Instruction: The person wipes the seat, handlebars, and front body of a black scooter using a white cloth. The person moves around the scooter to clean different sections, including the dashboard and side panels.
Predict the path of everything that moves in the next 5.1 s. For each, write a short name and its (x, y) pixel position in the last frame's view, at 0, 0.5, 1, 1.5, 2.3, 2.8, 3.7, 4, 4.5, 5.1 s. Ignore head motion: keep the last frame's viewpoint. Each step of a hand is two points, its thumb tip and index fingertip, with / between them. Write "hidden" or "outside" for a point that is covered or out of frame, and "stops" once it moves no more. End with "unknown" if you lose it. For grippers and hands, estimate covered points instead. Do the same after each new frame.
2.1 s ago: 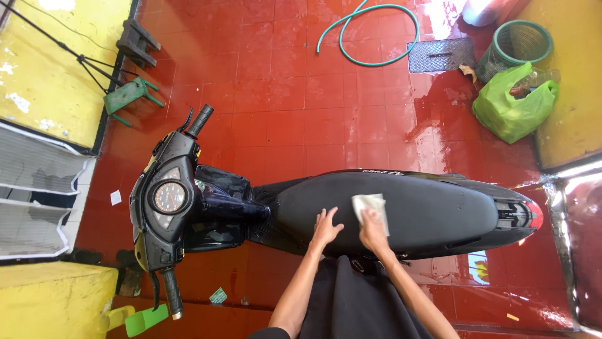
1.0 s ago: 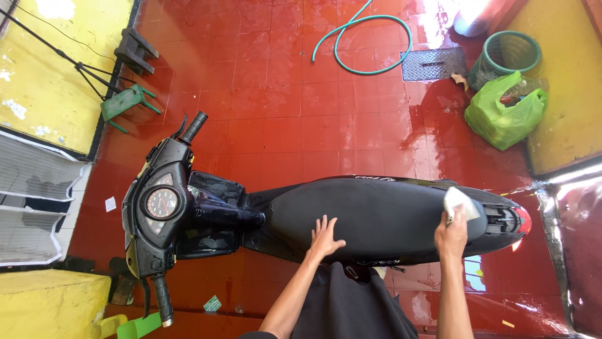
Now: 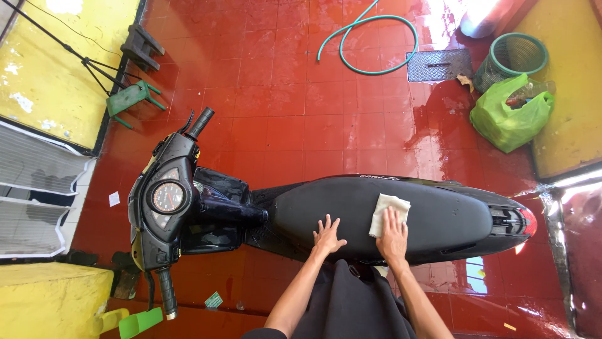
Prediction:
white cleaning cloth: (389, 215) (365, 223) (391, 217) (470, 222) (369, 246) (473, 200) (347, 225) (342, 226) (304, 211) (295, 210)
left hand: (344, 243)/(337, 220) (342, 246)/(337, 220) (345, 250)/(338, 221) (349, 248)/(340, 220) (347, 247)/(338, 219) (345, 246)/(337, 219) (335, 218)/(338, 223) (334, 218)/(334, 222) (312, 206)/(299, 199) (312, 194)/(290, 192)
right hand: (382, 237)/(384, 209) (360, 246)/(355, 217) (404, 215)/(407, 217) (442, 234)/(460, 214) (373, 238)/(372, 239) (446, 211)/(464, 193) (342, 247)/(337, 221) (342, 253)/(332, 228) (371, 222)/(375, 200) (377, 210)/(382, 192)

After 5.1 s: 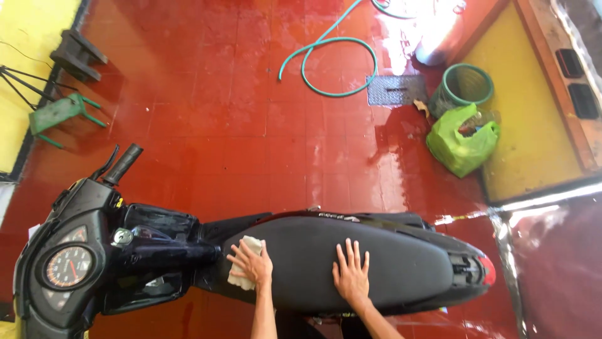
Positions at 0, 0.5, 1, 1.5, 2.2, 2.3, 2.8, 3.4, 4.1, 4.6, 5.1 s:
white cleaning cloth: (245, 263) (273, 264) (296, 263) (228, 264) (262, 269) (267, 270) (302, 300) (207, 272) (283, 315) (287, 324) (222, 266)
left hand: (265, 242)/(241, 240) (290, 246)/(279, 235) (283, 256)/(290, 245) (237, 258)/(224, 245) (273, 267)/(266, 245) (279, 269)/(272, 247) (311, 308)/(308, 281) (215, 280)/(206, 262) (287, 317)/(270, 304) (291, 324)/(283, 314) (228, 253)/(225, 241)

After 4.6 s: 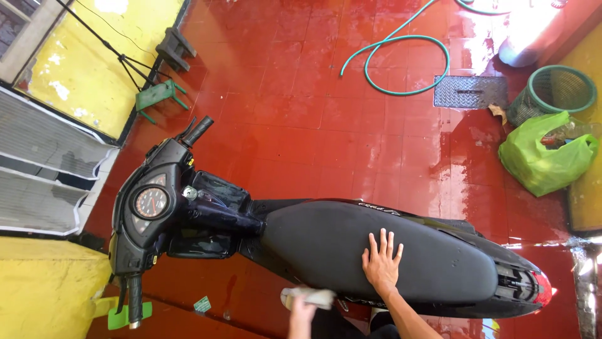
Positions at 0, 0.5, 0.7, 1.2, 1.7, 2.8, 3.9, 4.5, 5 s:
white cleaning cloth: (312, 298) (263, 232) (267, 226) (344, 244) (421, 273) (425, 270) (445, 278) stops
left hand: (317, 298)/(310, 287) (270, 222)/(269, 211) (274, 217)/(274, 211) (357, 245)/(357, 227) (404, 260)/(395, 248) (354, 267)/(337, 248) stops
right hand: (366, 250)/(374, 233) (366, 250)/(373, 232) (368, 248)/(374, 230) (367, 252)/(371, 235) (423, 268)/(420, 263) (425, 265)/(434, 261) (418, 270)/(436, 256) (410, 273)/(440, 254) (419, 271)/(448, 257)

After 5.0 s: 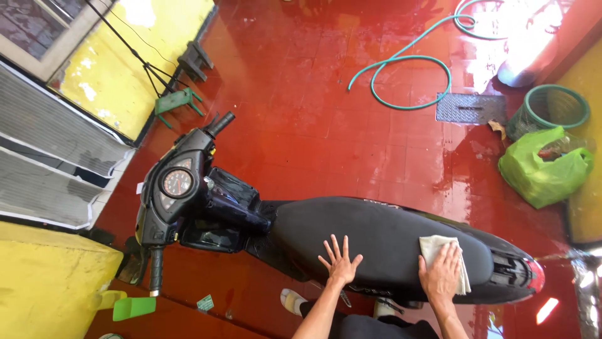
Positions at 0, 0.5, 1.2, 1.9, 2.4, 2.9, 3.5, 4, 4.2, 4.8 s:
white cleaning cloth: (444, 264) (445, 265) (445, 262) (364, 208) (306, 204) (317, 200) (289, 207) (285, 254) (291, 280) (284, 245)
left hand: (360, 255)/(344, 237) (362, 257)/(345, 238) (353, 260)/(344, 240) (295, 204)/(290, 200) (277, 203)/(281, 203) (279, 201)/(283, 204) (260, 205)/(274, 204) (267, 239)/(276, 242) (281, 264)/(289, 267) (288, 250)/(291, 238)
right hand: (420, 258)/(447, 244) (427, 255)/(447, 244) (427, 249)/(445, 240) (347, 195)/(355, 189) (293, 206)/(295, 210) (304, 203)/(306, 193) (275, 211)/(277, 201) (274, 258)/(276, 246) (295, 268)/(293, 263) (284, 250)/(286, 241)

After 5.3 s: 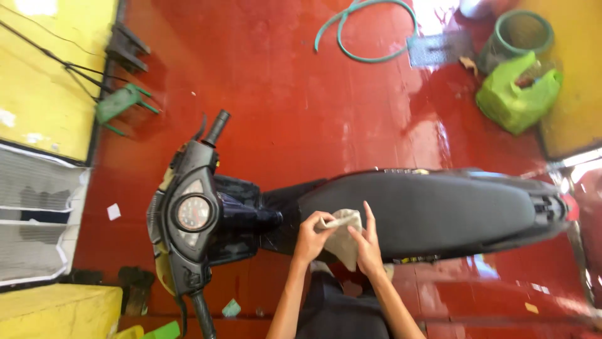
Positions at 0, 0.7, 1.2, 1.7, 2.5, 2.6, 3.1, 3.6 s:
white cleaning cloth: (342, 235) (364, 220) (356, 213) (344, 218) (336, 223) (334, 212) (327, 217) (336, 252)
left hand: (338, 232)/(334, 224) (362, 218)/(359, 209) (353, 213)/(348, 206) (344, 214)/(323, 185) (338, 234)/(322, 212) (333, 227)/(313, 214) (316, 233)/(323, 213) (292, 246)/(314, 225)
right hand: (351, 233)/(365, 209) (372, 218)/(387, 213) (365, 213)/(369, 208) (350, 206)/(361, 200) (344, 214)/(352, 201) (343, 209)/(347, 194) (340, 212)/(344, 184) (346, 241)/(342, 240)

